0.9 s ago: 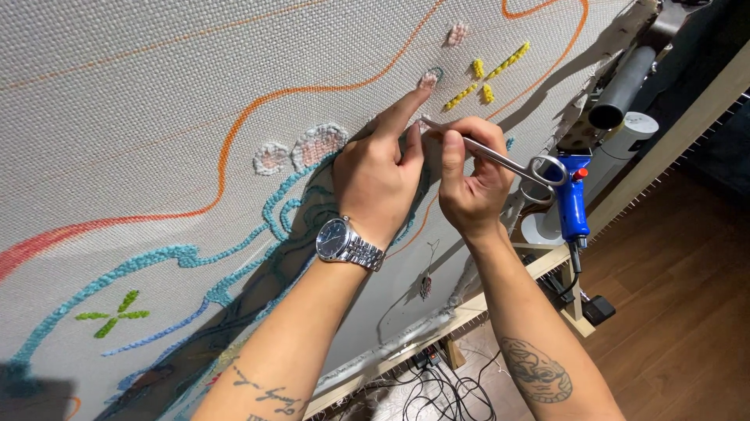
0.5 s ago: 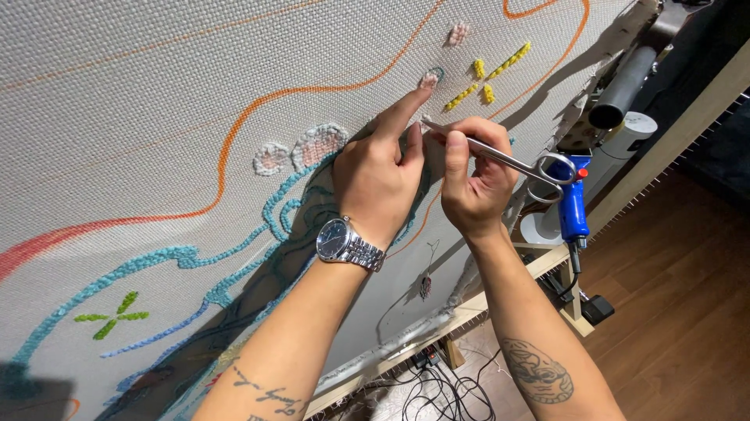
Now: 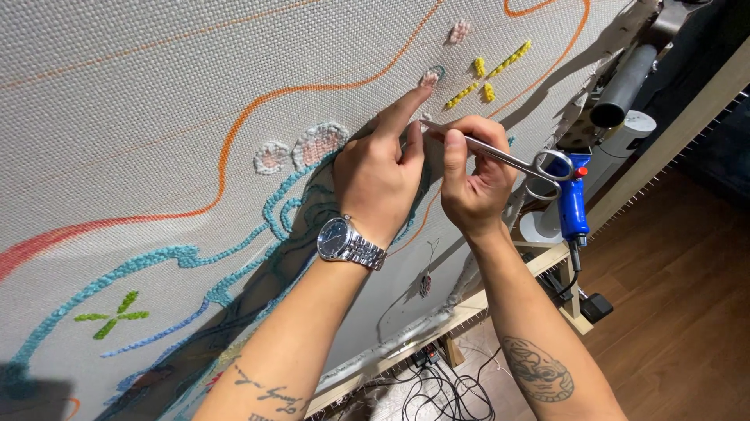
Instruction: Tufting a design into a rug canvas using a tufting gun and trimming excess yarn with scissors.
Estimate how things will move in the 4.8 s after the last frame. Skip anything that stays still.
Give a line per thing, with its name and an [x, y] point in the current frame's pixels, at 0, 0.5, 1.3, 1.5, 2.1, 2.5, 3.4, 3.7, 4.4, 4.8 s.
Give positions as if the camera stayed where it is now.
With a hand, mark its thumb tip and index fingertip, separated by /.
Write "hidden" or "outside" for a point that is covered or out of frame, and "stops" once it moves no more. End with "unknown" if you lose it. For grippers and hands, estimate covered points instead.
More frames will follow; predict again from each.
silver metal scissors: [506, 157] [506, 156] [500, 153] [506, 157] [499, 154] [502, 155] [468, 138] [502, 154] [510, 150] [517, 165]
small white yarn scrap: hidden hidden hidden hidden hidden [426, 121] [442, 138] [448, 144] hidden hidden
left hand: [417, 126]/[426, 80] [418, 129]/[426, 80] [424, 141]/[426, 79] [422, 138]/[426, 77] [427, 140]/[428, 80] [426, 150]/[428, 76] [418, 159]/[427, 80] [424, 161]/[428, 79] [431, 145]/[430, 97] [426, 122]/[403, 134]
right hand: [452, 136]/[454, 128] [454, 137]/[456, 127] [449, 133]/[451, 126] [458, 137]/[460, 129] [447, 134]/[450, 126] [455, 137]/[459, 128] [427, 138]/[429, 140] [451, 153]/[454, 153] [481, 144]/[471, 155] [496, 154]/[467, 172]

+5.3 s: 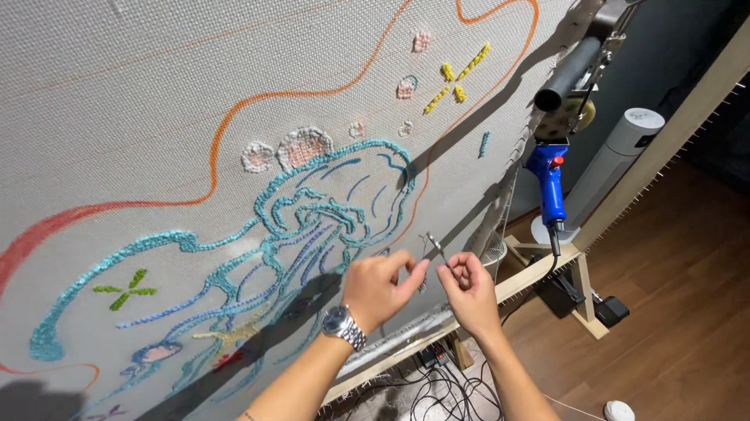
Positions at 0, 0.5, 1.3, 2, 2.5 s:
silver metal scissors: [442, 254] [441, 314] [405, 328] [388, 325] [376, 333]
left hand: [426, 266]/[409, 274] [338, 420]/[344, 417] outside outside outside
right hand: [441, 268]/[448, 267] [444, 323]/[444, 316] [407, 326]/[405, 320] [390, 339]/[388, 334] [409, 365]/[401, 349]

